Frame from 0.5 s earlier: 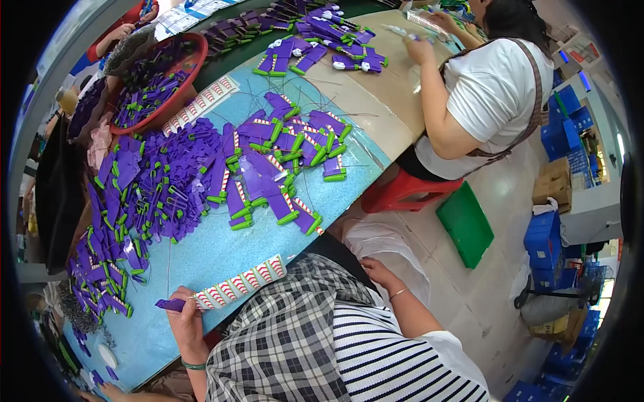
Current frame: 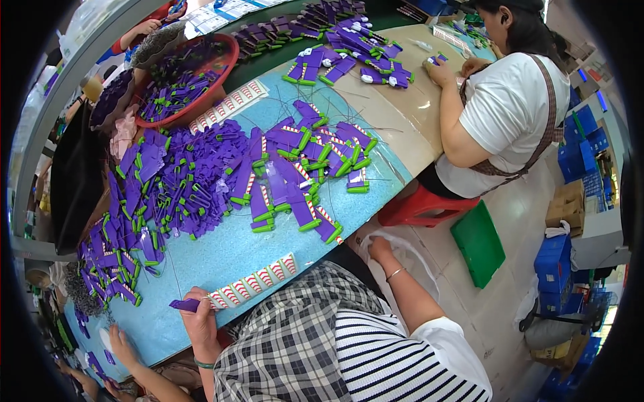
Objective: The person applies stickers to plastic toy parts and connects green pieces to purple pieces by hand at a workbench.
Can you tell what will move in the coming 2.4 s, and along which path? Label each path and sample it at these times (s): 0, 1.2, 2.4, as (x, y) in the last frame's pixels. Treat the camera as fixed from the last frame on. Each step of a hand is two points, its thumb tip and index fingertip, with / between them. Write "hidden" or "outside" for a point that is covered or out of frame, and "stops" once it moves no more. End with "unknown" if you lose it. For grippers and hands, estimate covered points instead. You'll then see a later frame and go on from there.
purple plastic toy part: (185, 305) (207, 288) (184, 285)
left hand: (206, 300)/(202, 302) (217, 283)/(223, 278) (195, 287)/(195, 280)
right hand: (368, 246)/(368, 239) (219, 283)/(215, 277) (206, 265)/(205, 262)

